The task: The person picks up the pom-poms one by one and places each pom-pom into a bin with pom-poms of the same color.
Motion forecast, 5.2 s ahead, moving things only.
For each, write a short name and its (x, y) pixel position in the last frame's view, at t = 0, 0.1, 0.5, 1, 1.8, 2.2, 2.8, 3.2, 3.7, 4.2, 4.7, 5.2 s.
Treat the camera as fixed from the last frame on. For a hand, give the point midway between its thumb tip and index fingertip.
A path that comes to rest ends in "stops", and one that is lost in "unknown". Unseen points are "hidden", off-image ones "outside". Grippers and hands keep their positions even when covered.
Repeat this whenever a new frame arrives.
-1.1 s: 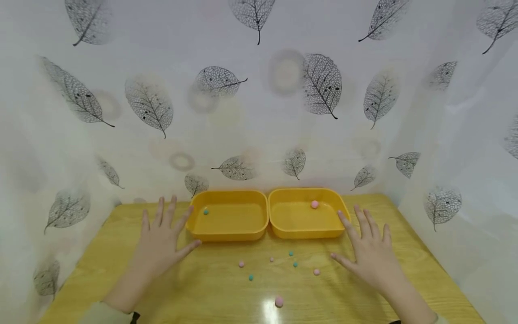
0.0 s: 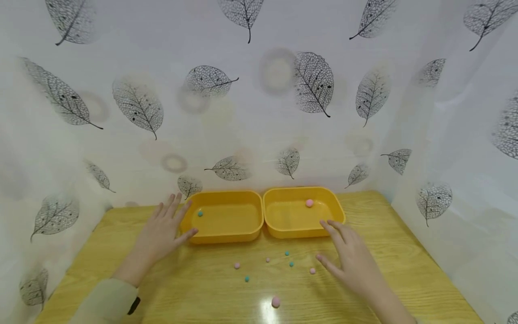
right hand: (318, 237) (317, 239) (315, 240) (313, 242) (305, 247) (300, 253) (291, 259) stops

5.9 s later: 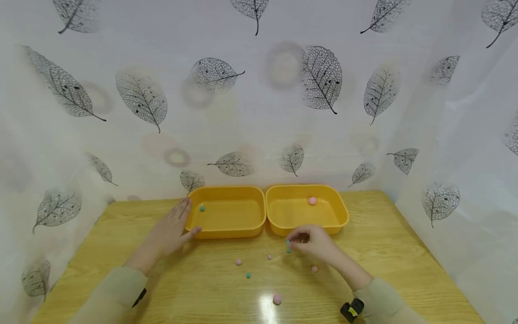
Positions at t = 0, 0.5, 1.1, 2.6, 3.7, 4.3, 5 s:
small teal pom-pom: (288, 242) (275, 223) (261, 205) (243, 215) hidden hidden hidden
right hand: (287, 245) (274, 225) (259, 206) (242, 214) (250, 209) (257, 210) (271, 226)

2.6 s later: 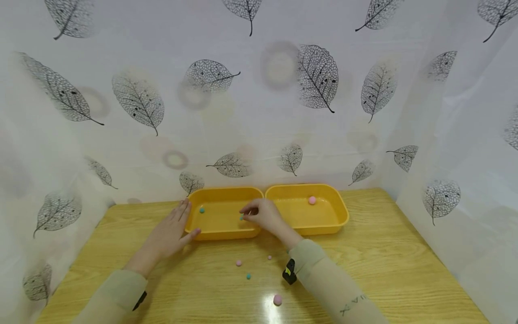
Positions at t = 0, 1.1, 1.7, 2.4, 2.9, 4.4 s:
right hand: (241, 215) (249, 210) (256, 211) (269, 226) (287, 240) (291, 250)

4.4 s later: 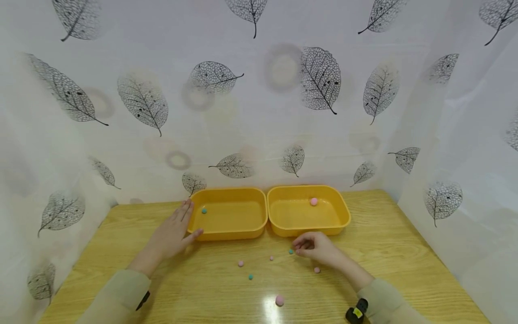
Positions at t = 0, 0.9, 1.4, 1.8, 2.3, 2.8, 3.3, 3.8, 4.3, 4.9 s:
small teal pom-pom: (291, 251) (291, 251) (291, 252) (291, 252) (291, 252) (290, 251) (285, 249) (279, 244) (269, 232) (261, 219)
right hand: (293, 251) (290, 255) (290, 255) (290, 255) (289, 254) (288, 253) (284, 250) (277, 246) (269, 235) (260, 220)

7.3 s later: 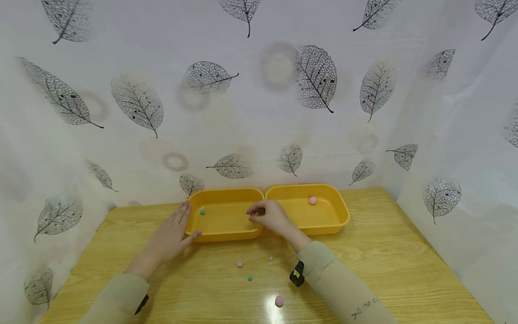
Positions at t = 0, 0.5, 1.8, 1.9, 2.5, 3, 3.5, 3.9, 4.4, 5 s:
right hand: (248, 217) (247, 216) (248, 219) (248, 220) (242, 228) (240, 234) (246, 241) (249, 246) (249, 254) (250, 260)

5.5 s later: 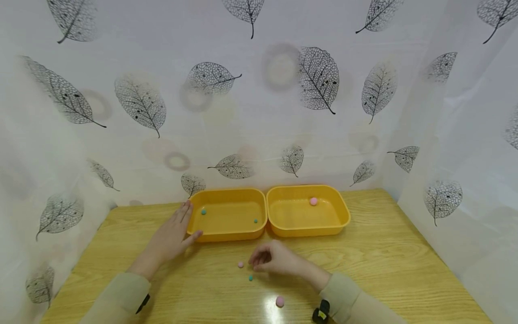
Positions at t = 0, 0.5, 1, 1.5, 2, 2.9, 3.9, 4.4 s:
right hand: (251, 268) (250, 273) (250, 276) (249, 277) (249, 279) (249, 281) (248, 279) (246, 277)

